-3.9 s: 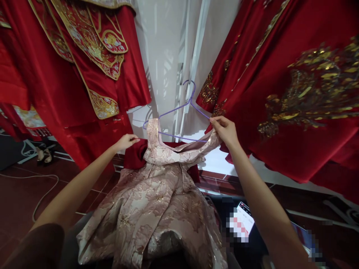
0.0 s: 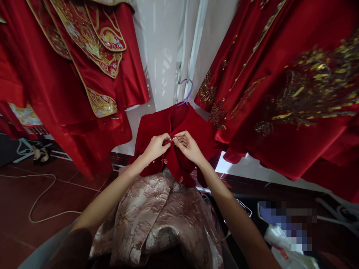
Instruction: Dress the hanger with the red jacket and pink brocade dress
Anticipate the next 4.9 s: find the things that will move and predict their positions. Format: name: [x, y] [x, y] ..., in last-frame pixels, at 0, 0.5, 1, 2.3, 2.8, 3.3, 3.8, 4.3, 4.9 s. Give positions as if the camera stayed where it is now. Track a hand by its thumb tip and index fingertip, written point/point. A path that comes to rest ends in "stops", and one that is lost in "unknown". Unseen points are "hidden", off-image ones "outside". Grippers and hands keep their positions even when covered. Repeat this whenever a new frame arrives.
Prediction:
left hand: [169, 144]/[172, 142] [174, 143]/[175, 142] [175, 142]/[175, 145] [170, 152]/[170, 158] [169, 154]/[170, 153] [162, 153]/[158, 147] [160, 149]/[158, 145] [160, 149]/[159, 146] [166, 164]/[160, 153]
right hand: [175, 142]/[176, 138] [178, 141]/[178, 138] [178, 142]/[179, 137] [182, 154]/[181, 143] [172, 157]/[174, 149] [171, 155]/[173, 147] [164, 147]/[167, 141] [163, 146]/[165, 140] [172, 161]/[171, 160]

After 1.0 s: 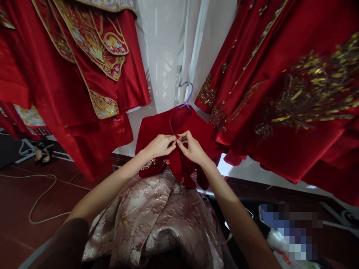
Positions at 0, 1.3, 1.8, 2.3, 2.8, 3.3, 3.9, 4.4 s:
left hand: [176, 144]/[176, 147] [170, 154]/[171, 159] [169, 155]/[170, 154] [162, 155]/[158, 148] [160, 150]/[158, 147] [160, 151]/[159, 148] [166, 166]/[160, 155] [158, 167]/[149, 155]
right hand: [178, 143]/[179, 139] [183, 156]/[182, 145] [172, 158]/[174, 150] [171, 157]/[174, 148] [164, 148]/[167, 143] [164, 147]/[166, 141] [172, 162]/[171, 161] [173, 166]/[171, 163]

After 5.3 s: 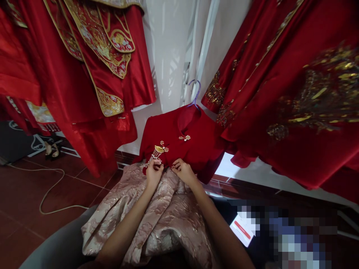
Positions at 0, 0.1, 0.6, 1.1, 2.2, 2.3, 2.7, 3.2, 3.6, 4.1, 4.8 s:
left hand: [163, 166]/[161, 163] [163, 166]/[161, 164] [160, 166]/[160, 162] [161, 165]/[161, 162] [157, 165]/[158, 162] [158, 166]/[159, 162] [163, 165]/[162, 164] [163, 165]/[162, 164] [169, 164]/[168, 165] [165, 147]/[166, 147] [189, 141]/[187, 138]
right hand: [174, 169]/[173, 166] [173, 170]/[173, 168] [164, 163]/[164, 162] [165, 163]/[164, 161] [168, 165]/[168, 161] [170, 164]/[170, 161] [170, 164]/[168, 162] [168, 165]/[166, 163] [169, 169]/[170, 164] [175, 171]/[178, 168] [183, 179]/[185, 176]

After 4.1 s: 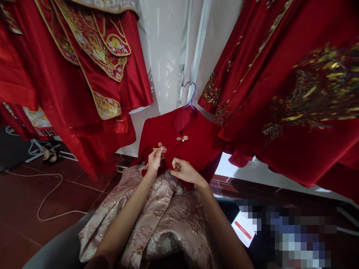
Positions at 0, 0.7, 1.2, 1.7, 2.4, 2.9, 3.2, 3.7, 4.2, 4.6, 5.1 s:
pink brocade dress: [159, 208] [159, 208] [159, 208] [159, 208] [159, 208] [159, 208] [155, 195] [159, 194] [156, 202] [164, 204] [161, 205]
red jacket with gold clasps: [178, 146] [180, 146] [181, 148] [179, 147] [181, 129] [177, 139] [141, 156] stops
left hand: [163, 149]/[164, 149] [186, 142]/[184, 139] [185, 140]/[187, 140] [181, 136]/[183, 135] [148, 120]/[150, 115] [141, 138]/[141, 136] [151, 126]/[151, 121] [153, 118]/[154, 119] [160, 140]/[161, 141] [191, 151]/[190, 151] [180, 159]/[179, 159]
right hand: [172, 172]/[175, 170] [180, 181]/[183, 177] [183, 170]/[184, 167] [182, 117]/[189, 117] [207, 122]/[212, 132] [212, 129]/[218, 134] [214, 130]/[214, 134] [220, 128]/[219, 128] [226, 148]/[226, 150] [223, 149]/[221, 149] [232, 148]/[230, 148]

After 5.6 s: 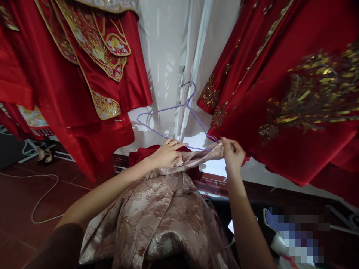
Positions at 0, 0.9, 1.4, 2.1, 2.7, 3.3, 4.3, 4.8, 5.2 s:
pink brocade dress: [160, 203] [157, 197] [158, 195] [158, 195] [162, 194] [164, 195] [167, 197] [167, 201] [167, 201]
red jacket with gold clasps: [141, 155] [141, 155] [141, 155] [141, 155] [139, 159] [137, 151] [164, 138] stops
left hand: [182, 159]/[181, 161] [147, 130]/[150, 131] [140, 127]/[143, 127] [145, 121]/[147, 123] [148, 141]/[147, 138] [139, 135]/[139, 137] [173, 117]/[172, 115] [168, 120]/[167, 119] [168, 121]/[167, 120]
right hand: [225, 139]/[223, 140] [216, 123]/[216, 128] [216, 123]/[216, 130] [215, 124]/[215, 131] [214, 124]/[214, 132] [215, 124]/[214, 133] [200, 128]/[206, 134] [185, 143]/[188, 139] unknown

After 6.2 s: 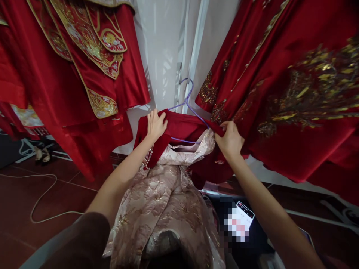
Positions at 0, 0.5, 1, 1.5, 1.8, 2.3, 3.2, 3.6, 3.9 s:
red jacket with gold clasps: [178, 130] [179, 134] [178, 137] [176, 147] stops
left hand: [166, 121]/[165, 119] [170, 125]/[168, 123] [169, 133]/[168, 132] [172, 138]/[173, 132] [172, 142]/[171, 140] [176, 146]/[176, 146] [174, 146]/[176, 147] [176, 144]/[180, 144] [176, 150]/[180, 147]
right hand: [218, 133]/[222, 126] [204, 126]/[203, 123] [184, 137]/[185, 132] [182, 138]/[181, 134] [178, 142]/[178, 138] [179, 142]/[177, 136] [178, 144]/[176, 135] [178, 150]/[181, 134] [183, 160]/[187, 150]

